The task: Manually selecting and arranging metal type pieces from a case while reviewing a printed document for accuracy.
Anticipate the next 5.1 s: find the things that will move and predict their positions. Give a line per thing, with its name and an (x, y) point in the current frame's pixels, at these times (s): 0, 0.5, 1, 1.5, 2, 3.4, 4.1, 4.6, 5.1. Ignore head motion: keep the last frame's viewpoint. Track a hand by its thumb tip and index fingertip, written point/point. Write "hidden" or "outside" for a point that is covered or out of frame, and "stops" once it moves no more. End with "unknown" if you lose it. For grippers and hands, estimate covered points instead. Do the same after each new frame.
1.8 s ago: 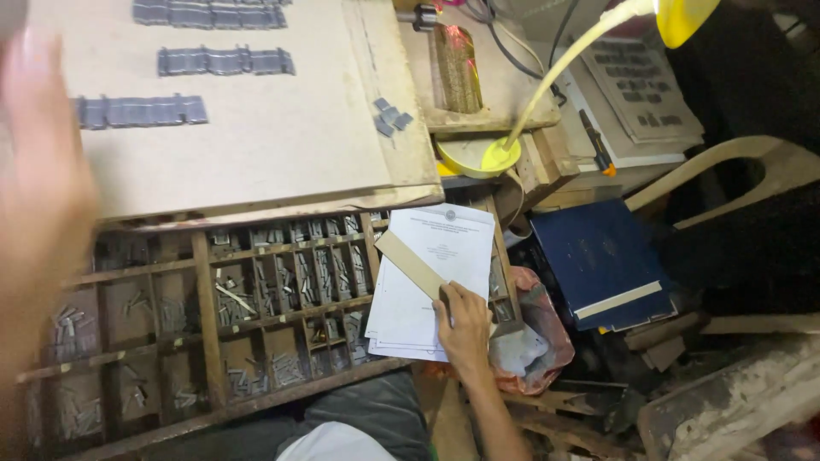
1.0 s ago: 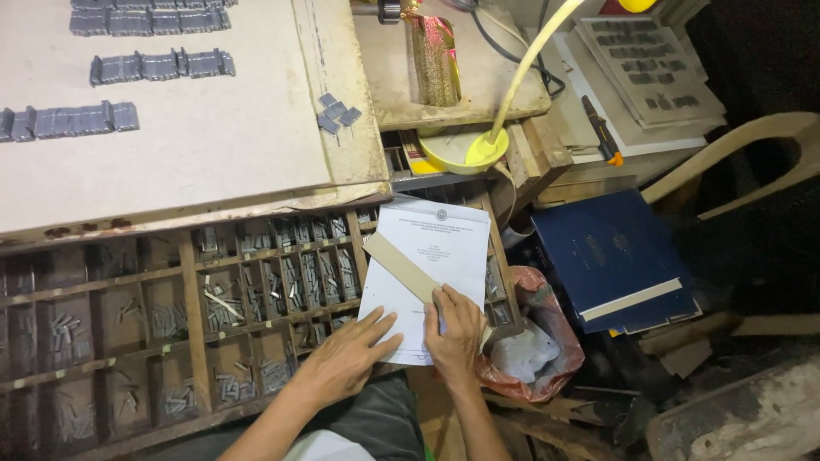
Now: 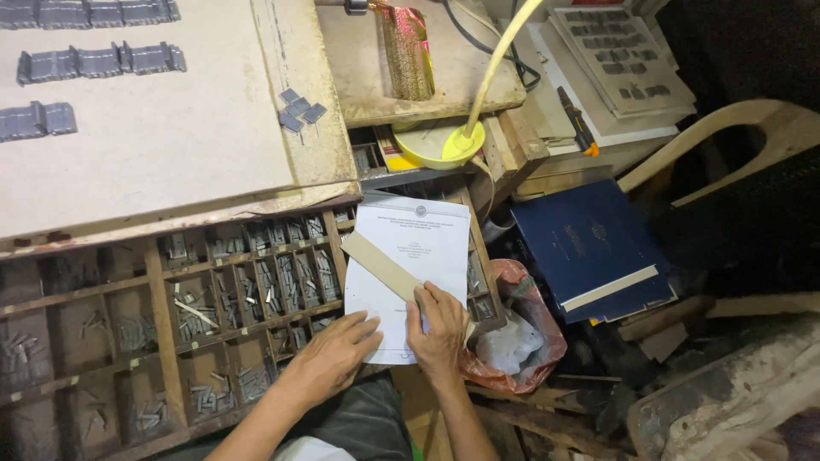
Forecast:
beige cardboard strip: (397, 279) (397, 280) (410, 277) (457, 278) stops
printed white title page with border: (407, 280) (407, 280) (407, 280) (407, 280) (369, 296) (361, 348) (367, 295) (368, 296) (359, 349)
left hand: (358, 355)/(377, 340) (361, 359)/(386, 343) (363, 368)/(360, 376) (345, 387)/(352, 378) (335, 390)/(349, 378) (333, 391)/(338, 383) (336, 388)/(344, 379) (336, 389)/(344, 379) (333, 393)/(338, 385)
right hand: (411, 304)/(417, 289) (411, 305)/(416, 290) (439, 303)/(437, 287) (432, 377)/(423, 383) (433, 315)/(430, 314) (423, 344)/(417, 330) (415, 290)/(418, 296) (419, 298)/(422, 282) (431, 341)/(412, 339)

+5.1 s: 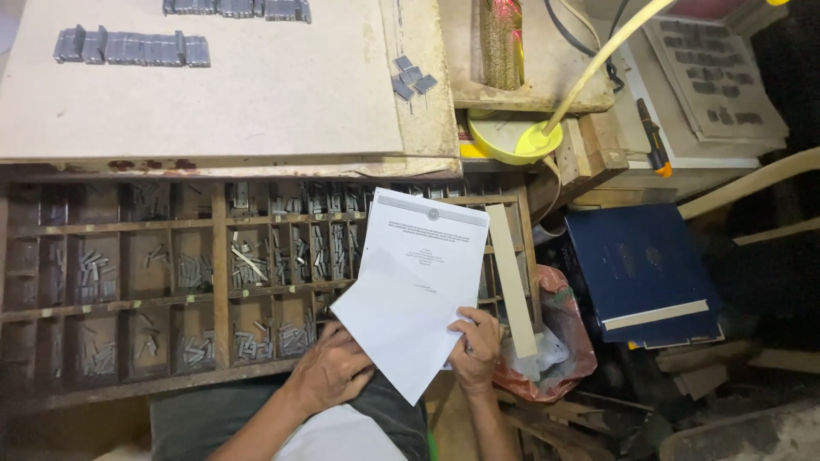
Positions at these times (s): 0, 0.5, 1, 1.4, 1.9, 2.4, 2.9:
left hand: (368, 369)/(374, 362) (385, 371)/(375, 365) (378, 355)/(337, 377) (378, 354)/(341, 379) stops
right hand: (470, 337)/(452, 331) (468, 337)/(453, 331) (426, 295)/(420, 278) (427, 270)/(424, 259) (472, 303)/(467, 290) stops

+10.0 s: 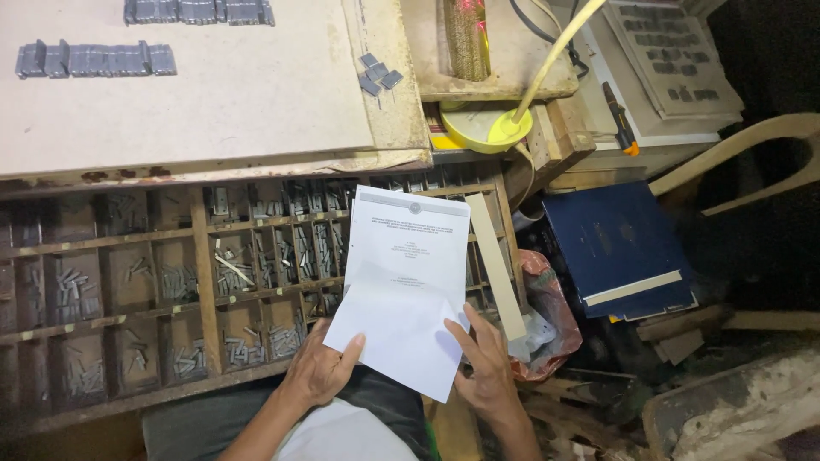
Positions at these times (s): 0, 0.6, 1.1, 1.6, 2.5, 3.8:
printed white title page with border: (397, 333) (397, 333) (398, 335) (395, 333) (417, 276) (417, 277)
left hand: (359, 338)/(363, 314) (359, 338)/(366, 319) (359, 339)/(364, 324) (361, 341)/(363, 308) (370, 350)/(378, 328) (369, 348)/(378, 329)
right hand: (445, 360)/(450, 322) (436, 362)/(445, 324) (430, 366)/(443, 324) (435, 363)/(442, 326) (459, 257)/(461, 257) (458, 261)/(465, 257)

